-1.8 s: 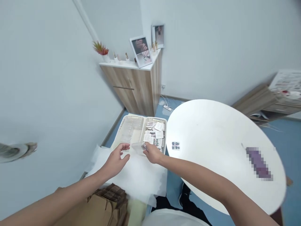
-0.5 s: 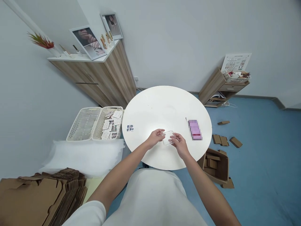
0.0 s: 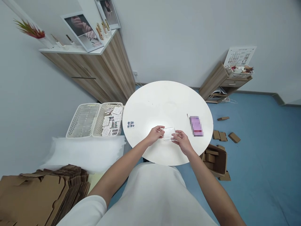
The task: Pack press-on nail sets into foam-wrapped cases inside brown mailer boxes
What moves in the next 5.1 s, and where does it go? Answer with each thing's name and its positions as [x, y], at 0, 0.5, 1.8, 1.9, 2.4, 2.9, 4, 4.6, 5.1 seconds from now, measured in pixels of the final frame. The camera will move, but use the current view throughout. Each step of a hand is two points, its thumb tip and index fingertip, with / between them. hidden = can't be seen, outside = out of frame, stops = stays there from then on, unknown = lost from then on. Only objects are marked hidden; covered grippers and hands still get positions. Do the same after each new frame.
clear plastic hinged case: [169, 134] [170, 141] [172, 140] [173, 140] [174, 141] [173, 141] [169, 135] [168, 133] [168, 132]
left hand: [165, 132]/[165, 128] [166, 138]/[167, 137] [171, 151]/[170, 130] [173, 151]/[171, 132] [174, 152]/[171, 134] [174, 151]/[171, 135] [167, 145]/[164, 139] [165, 140]/[163, 136] [165, 141]/[164, 136]
right hand: [174, 136]/[175, 132] [173, 136]/[171, 132] [175, 149]/[174, 138] [176, 150]/[175, 138] [177, 150]/[175, 139] [176, 148]/[176, 139] [174, 134]/[172, 132] [172, 141]/[172, 134] [172, 140]/[171, 138]

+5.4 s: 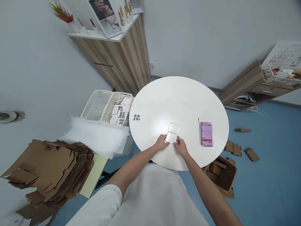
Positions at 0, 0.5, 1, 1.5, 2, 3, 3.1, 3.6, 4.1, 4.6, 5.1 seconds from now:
clear plastic hinged case: [172, 134] [168, 131] [168, 131] [168, 131] [168, 131] [168, 131] [168, 131] [168, 131] [168, 131] [153, 127] [154, 126]
card of dark press-on nails: [137, 117] [137, 117] [137, 117] [137, 118] [138, 119] [171, 137] [172, 138] [162, 134] [153, 131] stops
left hand: [169, 143]/[169, 140] [149, 134]/[149, 129] [133, 121]/[135, 116] [134, 120]/[135, 116] [134, 122]/[137, 115] [167, 141]/[169, 132] [167, 142]/[170, 133] [158, 139]/[161, 131] [149, 136]/[152, 127] stops
right hand: [174, 143]/[174, 141] [165, 134]/[167, 128] [143, 125]/[144, 118] [141, 123]/[142, 116] [141, 125]/[143, 116] [174, 144]/[176, 134] [174, 144]/[176, 135] [166, 140]/[167, 131] [156, 137]/[158, 128] [157, 137]/[158, 129] [162, 130]/[165, 125]

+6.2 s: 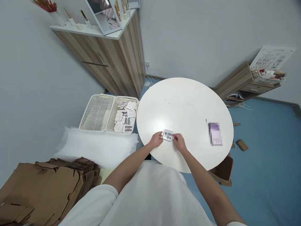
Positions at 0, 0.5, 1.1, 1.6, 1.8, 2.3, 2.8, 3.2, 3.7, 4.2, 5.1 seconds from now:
clear plastic hinged case: [168, 136] [168, 135] [168, 135] [159, 129] [150, 126] [144, 121] stops
card of dark press-on nails: [168, 136] [168, 135] [168, 135] [158, 129] [150, 126] [143, 121] stops
white foam sheet: [97, 146] [97, 146] [97, 146] [97, 146] [97, 146] [97, 146] [97, 146] [97, 146] [97, 146] [97, 148] [90, 150]
left hand: [162, 140]/[163, 133] [164, 138]/[162, 135] [164, 138]/[163, 135] [154, 133]/[153, 129] [148, 131]/[145, 127] [145, 128]/[140, 123] [145, 131]/[140, 124] [144, 149]/[143, 144] [127, 171]/[125, 166] [115, 161]/[111, 152] [105, 153]/[109, 153]
right hand: [175, 140]/[172, 136] [172, 139]/[173, 137] [172, 139]/[173, 137] [162, 132]/[164, 129] [155, 128]/[156, 126] [149, 124]/[150, 122] [150, 125]/[151, 124] [150, 142]/[150, 140] [136, 155]/[135, 152] [117, 155]/[115, 145] [107, 158]/[107, 159]

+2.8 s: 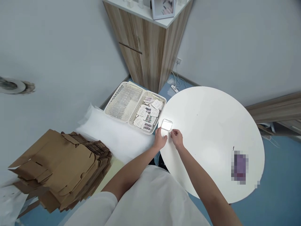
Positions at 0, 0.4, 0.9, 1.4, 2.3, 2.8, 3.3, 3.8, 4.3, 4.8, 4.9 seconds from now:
white foam sheet: [115, 135] [115, 135] [115, 135] [116, 138] [111, 137] [114, 136] [114, 134] [115, 126] [160, 143] [204, 162] [205, 161]
left hand: [166, 136]/[162, 127] [161, 155]/[159, 149] [139, 171]/[136, 164] [129, 156]/[126, 144] [121, 143]/[124, 145] [121, 145]/[124, 146] [127, 144]/[124, 140] [125, 144]/[118, 140] [154, 148]/[149, 138] [190, 161]/[191, 156] [193, 164]/[192, 155]
right hand: [172, 132]/[173, 130] [169, 150]/[168, 148] [150, 158]/[149, 154] [131, 149]/[131, 138] [122, 149]/[122, 150] [129, 139]/[132, 135] [126, 132]/[126, 130] [135, 128]/[134, 124] [181, 148]/[181, 141] [219, 174]/[221, 164] [218, 173]/[220, 163]

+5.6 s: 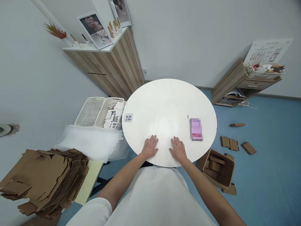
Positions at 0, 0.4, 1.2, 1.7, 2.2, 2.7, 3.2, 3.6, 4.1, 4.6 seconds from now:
clear plastic hinged case: [129, 118] [129, 118] [129, 118] [128, 117] [142, 122] [161, 140] [163, 143] stops
card of dark press-on nails: [129, 118] [129, 118] [129, 118] [129, 118] [144, 123] [162, 141] hidden hidden hidden [164, 143]
white foam sheet: [164, 131] [164, 131] [164, 131] [164, 131] [164, 131] [164, 131] [164, 131] [164, 131] [166, 129] [166, 124]
left hand: [157, 148]/[158, 139] [158, 144]/[160, 135] [133, 126]/[128, 121] [128, 124]/[126, 118] [139, 128]/[140, 122] [156, 146]/[159, 140] [157, 153]/[159, 143] [158, 159]/[158, 150] [155, 148]/[157, 149] [154, 142]/[154, 143]
right hand: [172, 147]/[172, 139] [172, 143]/[171, 135] [147, 128]/[148, 123] [130, 124]/[130, 118] [147, 130]/[147, 123] [169, 147]/[165, 143] [168, 152]/[166, 147] [167, 153]/[166, 154] [172, 153]/[172, 153] [173, 144]/[173, 145]

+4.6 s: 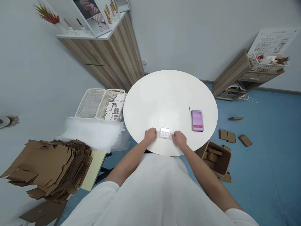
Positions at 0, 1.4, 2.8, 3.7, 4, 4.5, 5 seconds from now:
white foam sheet: [167, 116] [167, 115] [167, 116] [166, 116] [166, 116] [166, 115] [165, 124]
left hand: [156, 133]/[156, 134] [163, 135]/[163, 135] [160, 134]/[163, 129] [163, 131]/[162, 132] [157, 128]/[156, 130] [162, 134]/[162, 125] [162, 142]/[164, 135]
right hand: [174, 134]/[174, 136] [170, 136]/[170, 136] [170, 133]/[169, 130] [169, 131]/[169, 132] [172, 126]/[172, 127] [169, 134]/[168, 127] [170, 143]/[168, 136]

